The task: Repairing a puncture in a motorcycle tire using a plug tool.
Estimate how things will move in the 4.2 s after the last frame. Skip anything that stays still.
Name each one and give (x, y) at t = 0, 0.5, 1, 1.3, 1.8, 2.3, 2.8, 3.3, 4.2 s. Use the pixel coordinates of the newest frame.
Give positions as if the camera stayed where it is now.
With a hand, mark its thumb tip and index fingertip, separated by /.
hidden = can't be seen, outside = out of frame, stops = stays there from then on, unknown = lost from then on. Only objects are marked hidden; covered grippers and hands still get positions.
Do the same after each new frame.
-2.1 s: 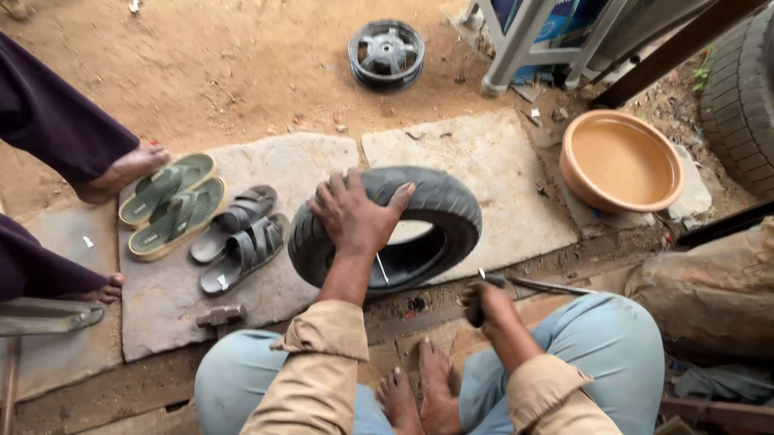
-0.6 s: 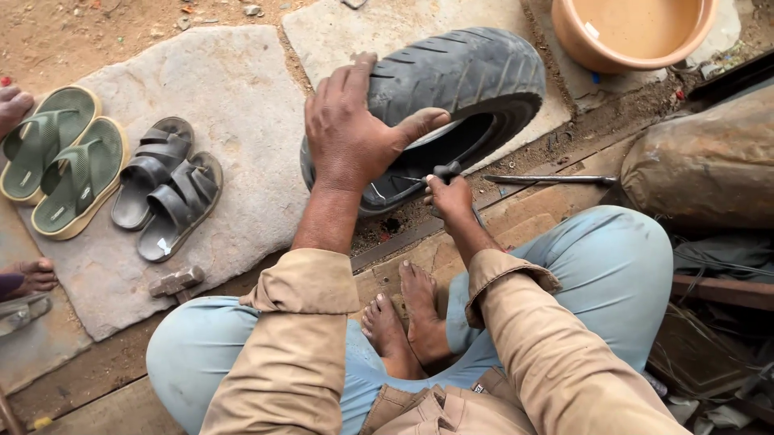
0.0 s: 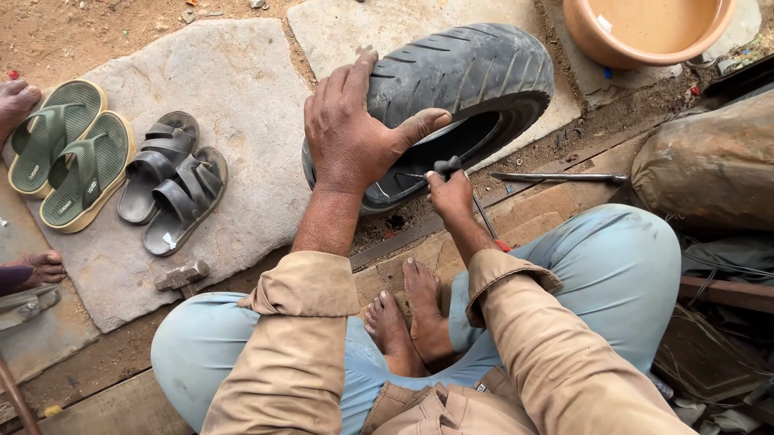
black motorcycle tire: (433, 111) (431, 113) (430, 118) (436, 119) (444, 123) (448, 122) (449, 123) (445, 123) (385, 138)
black T-handle plug tool: (441, 173) (444, 176) (441, 182) (440, 183) (441, 184) (441, 182) (439, 183) (438, 183) (402, 202)
left hand: (445, 121)/(371, 56) (445, 122)/(371, 54) (449, 126)/(376, 62) (454, 125)/(380, 58) (455, 129)/(385, 60) (452, 122)/(383, 61) (445, 121)/(378, 61) (448, 128)/(382, 64) (404, 121)/(317, 85)
right hand: (428, 174)/(437, 169) (432, 178)/(441, 175) (433, 173)/(429, 180) (433, 176)/(431, 183) (430, 179)/(433, 182) (431, 178)/(434, 180) (428, 184)/(434, 183) (426, 184)/(433, 183) (391, 203)/(394, 203)

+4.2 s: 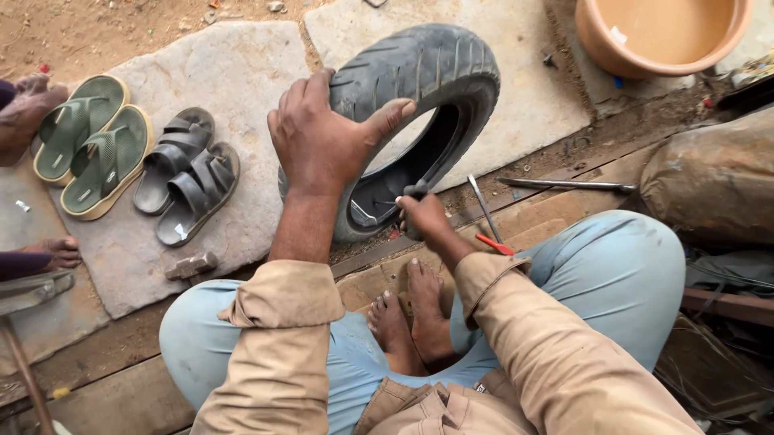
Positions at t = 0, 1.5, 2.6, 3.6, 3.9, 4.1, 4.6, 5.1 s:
black motorcycle tire: (393, 130) (394, 135) (384, 144) stops
left hand: (411, 114)/(330, 78) (397, 138)/(329, 89) (400, 144)/(335, 94) stops

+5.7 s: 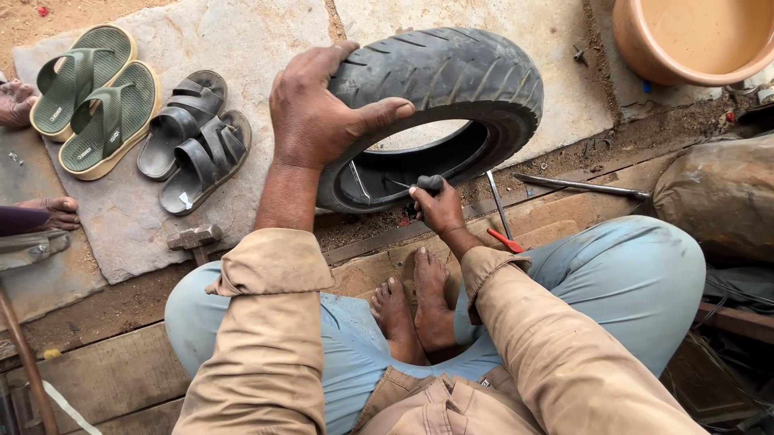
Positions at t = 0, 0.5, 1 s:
black T-handle plug tool: (424, 187) (423, 190) (390, 203)
left hand: (410, 117)/(351, 49) (416, 113)/(356, 47) (427, 107)/(366, 45)
right hand: (413, 189)/(418, 186) (410, 190)/(415, 189) (393, 204)/(397, 203)

